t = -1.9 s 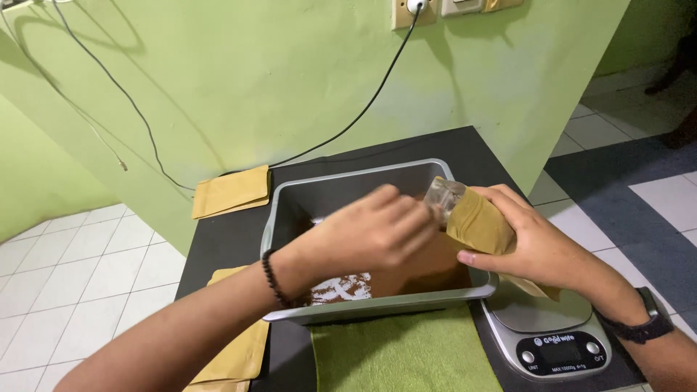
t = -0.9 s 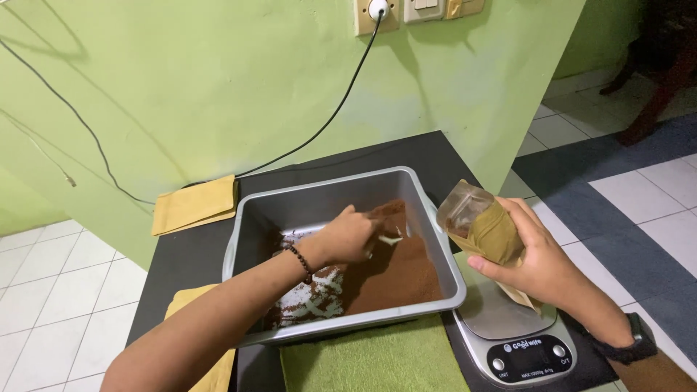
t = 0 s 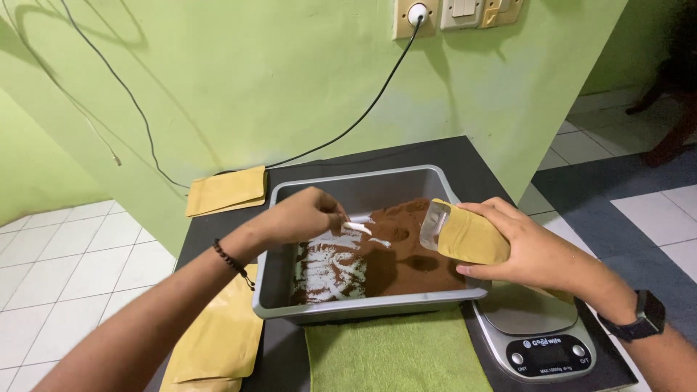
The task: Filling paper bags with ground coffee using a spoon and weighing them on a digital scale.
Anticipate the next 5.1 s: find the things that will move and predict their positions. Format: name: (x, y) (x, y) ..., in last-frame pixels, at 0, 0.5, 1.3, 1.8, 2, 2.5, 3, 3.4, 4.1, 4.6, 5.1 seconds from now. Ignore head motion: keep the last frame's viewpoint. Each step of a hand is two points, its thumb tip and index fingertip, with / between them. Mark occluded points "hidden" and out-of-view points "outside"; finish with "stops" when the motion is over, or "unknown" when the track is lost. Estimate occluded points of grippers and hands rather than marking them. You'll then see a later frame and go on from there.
open brown paper pouch: (477, 240) (483, 243) (496, 243) (479, 240) (476, 235) (475, 228) (492, 228) (503, 228) (480, 233) (485, 232) (500, 236)
white plastic spoon: (364, 230) (381, 244) (403, 262) (370, 233) (364, 215) (367, 212) (370, 210) (407, 258) (372, 219) (455, 198) (473, 177)
left hand: (341, 219)/(343, 237) (425, 243)/(428, 232) (391, 262)/(396, 268) (358, 226)/(358, 241) (348, 208)/(347, 226) (412, 208)/(418, 210) (345, 209)/(351, 217) (395, 254)/(411, 259) (351, 211)/(350, 232) (426, 201)/(427, 206) (425, 181)/(435, 176)
right hand: (459, 275)/(455, 214) (460, 277)/(455, 213) (483, 275)/(485, 206) (468, 274)/(462, 207) (460, 268)/(455, 206) (451, 255)/(453, 198) (475, 248)/(486, 191) (486, 249)/(501, 190) (463, 262)/(463, 198) (462, 260)/(464, 192) (483, 261)/(508, 205)

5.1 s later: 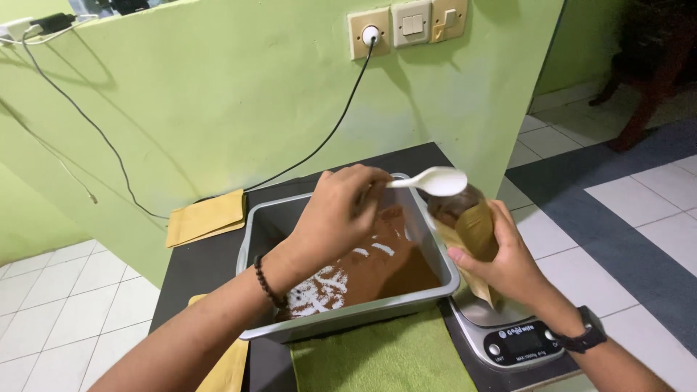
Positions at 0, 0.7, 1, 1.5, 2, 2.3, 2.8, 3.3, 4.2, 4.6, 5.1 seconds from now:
open brown paper pouch: (468, 234) (517, 237) (512, 233) (511, 237) (511, 237) (511, 232) (478, 231) (434, 236) (503, 241) (508, 242) (510, 240)
white plastic spoon: (423, 182) (359, 195) (359, 208) (363, 229) (368, 232) (380, 246) (370, 261) (320, 232) (354, 231) (365, 259) (360, 260)
left hand: (380, 190)/(390, 184) (337, 202)/(345, 201) (339, 216)/(343, 215) (345, 231)/(341, 235) (351, 236)/(350, 233) (363, 253)/(371, 242) (348, 257)/(353, 267) (295, 228)/(301, 244) (328, 230)/(330, 237) (352, 261)/(353, 260) (339, 264)/(341, 265)
right hand: (448, 259)/(467, 203) (498, 239)/(536, 212) (481, 251)/(539, 205) (562, 256)/(578, 201) (622, 250)/(588, 203) (480, 280)/(542, 209) (467, 260)/(480, 197) (432, 279)/(417, 210) (479, 271)/(508, 226) (486, 277)/(544, 210) (539, 269)/(579, 201)

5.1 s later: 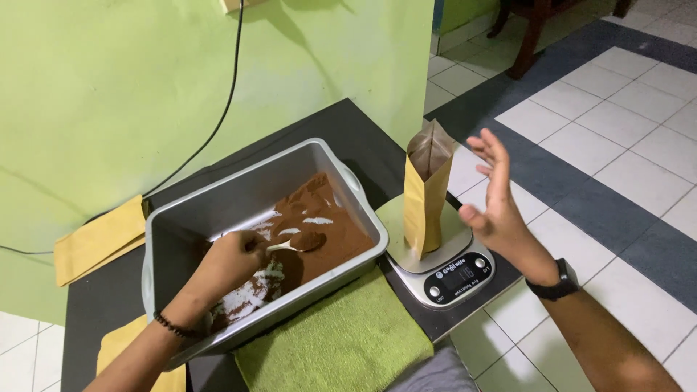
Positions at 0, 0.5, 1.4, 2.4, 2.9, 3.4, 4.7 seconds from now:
open brown paper pouch: (428, 188) (425, 190) (350, 205) (431, 194) (431, 194) (415, 189) (436, 197)
white plastic spoon: (289, 245) (276, 248) (281, 196) (298, 225) (307, 236) (286, 232) (266, 232)
left hand: (265, 256)/(270, 256) (248, 260)/(257, 263) (246, 216)/(262, 215) (277, 234)/(278, 228) (292, 242)/(291, 245) (257, 243)/(266, 251) (225, 248)/(238, 246)
right hand: (457, 212)/(484, 133) (405, 238)/(439, 153) (360, 244)/(328, 166) (485, 210)/(494, 135) (477, 217)/(492, 139) (391, 230)/(426, 156) (412, 241)/(449, 164)

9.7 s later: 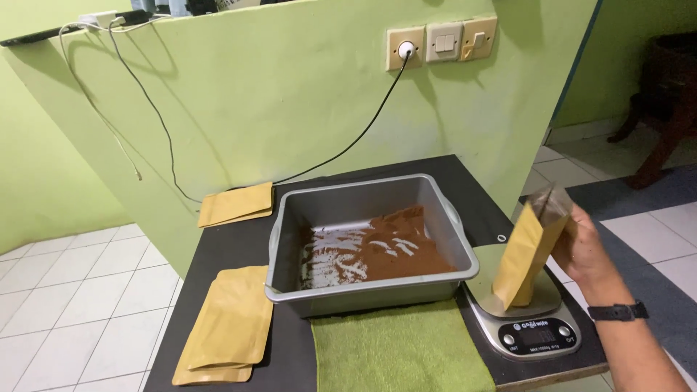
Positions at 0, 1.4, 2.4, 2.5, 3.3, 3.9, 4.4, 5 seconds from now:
open brown paper pouch: (530, 249) (365, 316) (359, 312) (359, 311) (363, 315) (363, 312) (370, 317) (362, 321)
right hand: (557, 211)/(540, 205) (373, 290)/(373, 287) (371, 282)/(376, 284) (375, 281)/(381, 285) (366, 284)/(374, 289) (389, 291)/(392, 293) (377, 299)/(372, 287) (369, 294)/(368, 294)

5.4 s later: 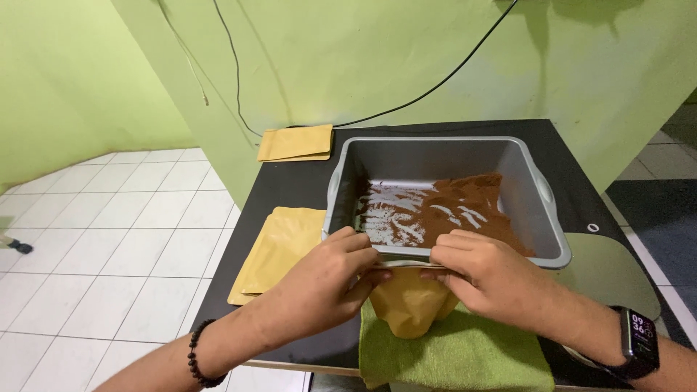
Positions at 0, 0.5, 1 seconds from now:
open brown paper pouch: (411, 296) (398, 347) (220, 309)
left hand: (388, 276)/(374, 281) (366, 332)/(341, 338) (153, 295)/(151, 319)
right hand: (432, 276)/(451, 282) (441, 329)/(438, 334) (458, 360)/(438, 319)

